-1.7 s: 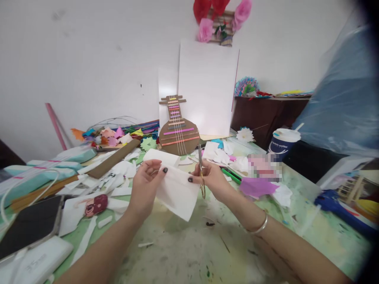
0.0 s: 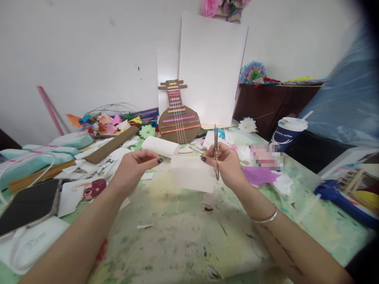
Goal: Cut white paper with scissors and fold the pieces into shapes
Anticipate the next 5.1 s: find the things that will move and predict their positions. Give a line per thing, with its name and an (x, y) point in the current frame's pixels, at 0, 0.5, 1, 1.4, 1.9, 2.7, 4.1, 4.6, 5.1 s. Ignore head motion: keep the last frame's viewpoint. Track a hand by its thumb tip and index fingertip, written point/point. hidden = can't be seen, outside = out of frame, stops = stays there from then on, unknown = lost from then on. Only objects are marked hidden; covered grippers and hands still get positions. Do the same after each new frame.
gold-handled scissors: (216, 155) (205, 165) (201, 173) (203, 171) (208, 165) (206, 165) (211, 159) (219, 158) (225, 156)
white paper sheet: (192, 174) (177, 190) (179, 197) (175, 192) (173, 187) (186, 188) (188, 184) (201, 179) (196, 166)
left hand: (163, 160)/(161, 159) (180, 170)/(176, 170) (182, 175)/(178, 176) (177, 171)/(171, 171) (170, 167)/(169, 167) unknown
right hand: (203, 159)/(209, 155) (199, 171)/(200, 164) (191, 179)/(196, 172) (197, 178)/(199, 169) (203, 174)/(201, 166) (203, 174)/(202, 167) (204, 167)/(208, 159) (204, 161)/(215, 157) (211, 156)/(222, 154)

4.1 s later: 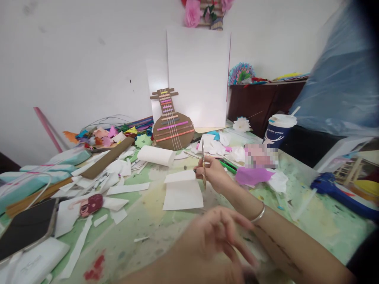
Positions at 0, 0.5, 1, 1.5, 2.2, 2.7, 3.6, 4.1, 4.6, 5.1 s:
gold-handled scissors: (204, 163) (210, 162) (216, 160) (215, 160) (204, 164) (203, 162) (190, 185) (192, 184) stops
white paper sheet: (183, 191) (194, 185) (188, 172) (181, 160) (178, 186) (174, 187) (165, 177) (168, 180) stops
right hand: (198, 172)/(201, 164) (195, 167)/(207, 161) (202, 161)/(213, 158) (200, 162)/(211, 158) (192, 171)/(199, 164) (192, 164)/(194, 164) (194, 181)/(192, 206) (191, 178)/(190, 202) (188, 181)/(189, 199) (189, 184)/(192, 195)

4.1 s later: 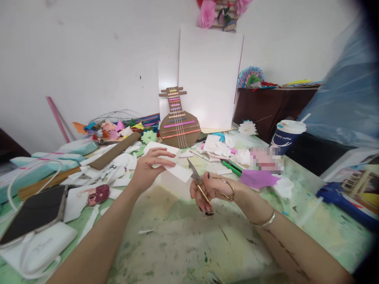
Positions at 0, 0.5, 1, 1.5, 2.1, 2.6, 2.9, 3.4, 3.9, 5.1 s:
white paper sheet: (175, 177) (174, 177) (175, 176) (174, 169) (169, 185) (168, 184) (168, 185) (170, 182) (172, 182) (173, 185)
left hand: (170, 164)/(174, 165) (168, 164)/(173, 166) (167, 163)/(174, 161) (154, 156)/(160, 142) (165, 170)/(164, 169) (163, 172)/(160, 171) (164, 174)/(160, 171) (165, 173)/(165, 167) (169, 173)/(178, 161) (179, 174)/(174, 169)
right hand: (199, 176)/(196, 199) (196, 179)/(195, 196) (197, 182)/(198, 193) (201, 179)/(197, 191) (197, 189)/(196, 200) (200, 185)/(200, 203) (198, 190)/(199, 204) (198, 187)/(199, 204) (197, 185)/(196, 201) (196, 183)/(201, 197)

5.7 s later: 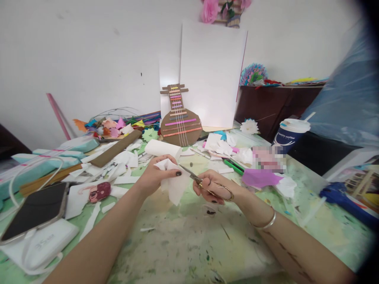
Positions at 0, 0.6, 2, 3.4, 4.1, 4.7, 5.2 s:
gold-handled scissors: (200, 183) (204, 176) (201, 182) (202, 179) (202, 181) stops
white paper sheet: (175, 184) (175, 183) (173, 175) (180, 184) (183, 183) (186, 184) (185, 189)
left hand: (181, 172)/(175, 166) (180, 172)/(174, 167) (173, 158)/(172, 159) (180, 171)/(180, 170) (183, 173)/(184, 173) (185, 178)/(184, 175) (186, 181)/(187, 177)
right hand: (201, 178)/(200, 196) (202, 178)/(209, 192) (210, 165)/(203, 203) (204, 183)/(200, 184) (200, 181)/(197, 179) (199, 186)/(197, 181) (199, 188)/(196, 181)

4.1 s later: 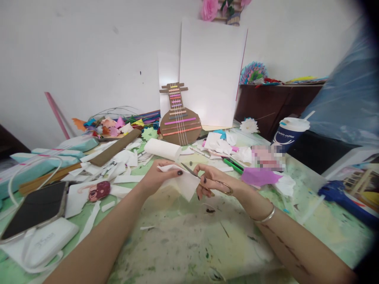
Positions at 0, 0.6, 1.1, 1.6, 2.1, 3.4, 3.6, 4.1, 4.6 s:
white paper sheet: (183, 181) (186, 183) (185, 188) (182, 187) (182, 183) (174, 171) (172, 172) (172, 175) (168, 177)
left hand: (182, 172)/(183, 172) (184, 177)/(184, 174) (185, 180)/(186, 176) (184, 179)/(182, 174) (184, 177)/(182, 175) (174, 164)/(173, 158) (174, 161)/(173, 157) (174, 162)/(178, 161) (176, 170)/(178, 165)
right hand: (200, 180)/(197, 178) (199, 185)/(196, 180) (199, 187)/(196, 180) (201, 183)/(196, 178) (197, 185)/(197, 176) (207, 178)/(201, 187) (213, 174)/(200, 182) (206, 180)/(200, 186) unknown

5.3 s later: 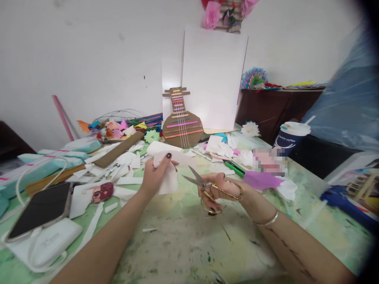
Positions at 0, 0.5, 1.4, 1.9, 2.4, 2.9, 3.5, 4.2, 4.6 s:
white paper sheet: (168, 174) (178, 176) (184, 191) (185, 192) (181, 181) (178, 181) (179, 191) (183, 196) (186, 201)
left hand: (171, 155)/(176, 164) (174, 157)/(182, 154) (180, 183)/(181, 182) (183, 190)/(191, 155) (170, 166)/(183, 159) (174, 166)/(176, 168) (177, 172)/(178, 172) (180, 180)/(182, 176) (184, 183)/(186, 180)
right hand: (218, 175)/(201, 196) (211, 168)/(195, 201) (210, 173)/(196, 197) (206, 193)/(205, 196) (201, 186)/(199, 193) (203, 189)/(195, 187) (208, 183)/(195, 184) (203, 186)/(193, 184) (198, 185)/(194, 185)

